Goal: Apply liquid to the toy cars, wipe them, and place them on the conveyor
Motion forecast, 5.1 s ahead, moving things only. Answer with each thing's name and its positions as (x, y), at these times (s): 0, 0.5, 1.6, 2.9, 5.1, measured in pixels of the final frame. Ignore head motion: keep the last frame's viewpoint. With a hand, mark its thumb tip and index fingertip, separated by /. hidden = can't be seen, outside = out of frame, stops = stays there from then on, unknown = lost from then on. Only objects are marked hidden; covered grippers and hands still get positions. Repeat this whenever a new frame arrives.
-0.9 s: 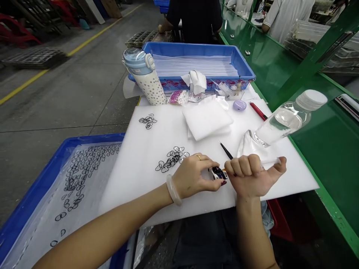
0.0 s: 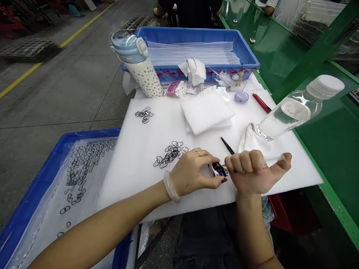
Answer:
black and white toy car: (219, 170) (219, 171) (218, 171) (217, 178) (216, 174)
clear syringe: (269, 158) (271, 159) (262, 176) (206, 111) (206, 111)
white wiping cloth: (254, 140) (254, 140) (254, 140) (248, 148) outside
left hand: (224, 177)/(221, 163) (224, 177)/(222, 162) (224, 180)/(221, 165) (218, 195)/(222, 167) (195, 181)/(192, 186)
right hand: (297, 152)/(259, 171) (300, 154)/(261, 171) (324, 185)/(254, 186) (252, 133)/(253, 138) outside

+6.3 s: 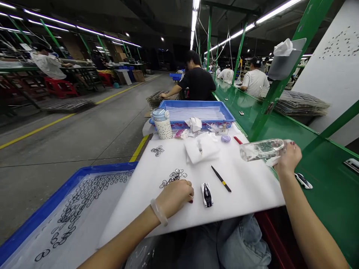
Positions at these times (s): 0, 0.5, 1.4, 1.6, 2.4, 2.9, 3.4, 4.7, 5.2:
white wiping cloth: (275, 161) (267, 138) (207, 196) (219, 194) (218, 197) (218, 197) (223, 196) (236, 180) (236, 180)
clear bottle with white cap: (264, 151) (248, 147) stops
left hand: (188, 196)/(189, 203) (195, 195)/(198, 194) (192, 196)/(195, 194) (203, 199)/(203, 195) (205, 199)/(206, 191) (203, 198)/(206, 191) (208, 201)/(206, 185) (201, 200)/(206, 191) (202, 200)/(205, 192)
right hand: (290, 140)/(287, 142) (271, 119)/(276, 128) (212, 195)/(207, 195) (217, 188)/(213, 191) (213, 193)/(212, 193) (212, 193)/(212, 193) (220, 191)/(216, 190) (217, 196)/(212, 194) (212, 197)/(208, 194)

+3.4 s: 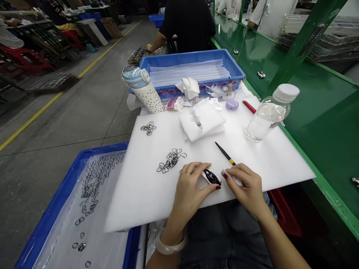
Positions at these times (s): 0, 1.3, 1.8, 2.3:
white wiping cloth: (231, 178) (251, 160) stops
left hand: (214, 181)/(210, 164) (206, 181)/(210, 171) stops
right hand: (228, 173)/(223, 173) (224, 179)/(218, 177) (218, 179)/(213, 177) (217, 187)/(213, 181)

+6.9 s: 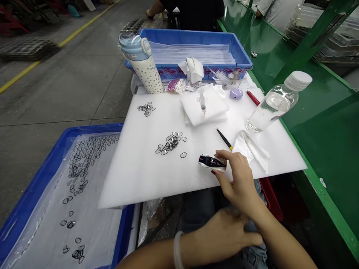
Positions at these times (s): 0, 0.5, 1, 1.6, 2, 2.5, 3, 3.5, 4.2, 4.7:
black and white toy car: (213, 162) (213, 163) (206, 169) (218, 173) (220, 173) (221, 171) (220, 170) (220, 170) (220, 171) (221, 174)
clear syringe: (203, 101) (203, 101) (220, 94) (258, 172) (263, 163) (256, 159) (255, 160) (254, 163) (258, 164) hidden
left hand: (255, 251)/(258, 247) (203, 168)/(212, 155) (206, 181)/(213, 161) (224, 183)/(219, 164) (225, 180)/(220, 164) (225, 176)/(220, 162) (226, 175)/(219, 162) (226, 175)/(220, 162) (225, 176)/(220, 162) (227, 183)/(220, 165)
right hand: (215, 168)/(213, 156) (222, 130)/(222, 117) (209, 107)/(206, 107) (243, 166)/(231, 167) (299, 167)/(245, 178) (283, 145)/(254, 173) (283, 146)/(251, 174) (285, 149)/(251, 176) (292, 150)/(254, 177) unknown

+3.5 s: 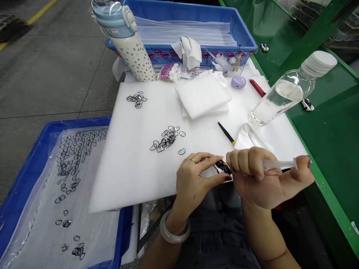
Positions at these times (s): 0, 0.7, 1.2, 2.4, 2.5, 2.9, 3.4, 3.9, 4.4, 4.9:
black and white toy car: (223, 167) (223, 168) (224, 172) (216, 162) stops
clear syringe: (268, 164) (273, 166) hidden (220, 91) stops
white wiping cloth: (250, 139) (250, 139) (250, 139) (267, 157) (273, 160) (302, 161) outside (304, 168) (250, 159) (218, 158)
small black-rimmed clear part: hidden hidden hidden (182, 151) (182, 151) (182, 151) (184, 152) (203, 159) (197, 162) (206, 164)
left hand: (230, 173)/(223, 158) (228, 173)/(222, 158) (230, 181)/(223, 161) (181, 151)/(182, 147) (183, 152)/(183, 147) (181, 151)/(183, 148) (182, 153)/(184, 152) (201, 160)/(206, 156) (196, 163)/(199, 156) (203, 163)/(202, 158)
right hand: (312, 150)/(264, 179) (321, 151)/(266, 179) unknown

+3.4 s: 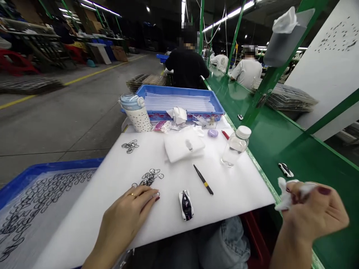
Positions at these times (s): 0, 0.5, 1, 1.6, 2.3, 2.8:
white wiping cloth: (291, 194) (252, 204) (205, 198) (177, 197) (189, 198) (185, 222)
small black-rimmed clear part: (157, 195) (171, 201) (162, 203) (170, 205) (172, 204) (167, 213)
left hand: (154, 195)/(158, 195) (169, 202)/(175, 197) (160, 203)/(166, 198) (167, 204)/(169, 199) (171, 205)/(172, 201) (169, 213)/(170, 208)
right hand: (321, 182)/(301, 193) (261, 186)/(259, 200) (197, 200)/(199, 201) (179, 206)/(173, 200) (189, 200)/(182, 202) (167, 209)/(172, 220)

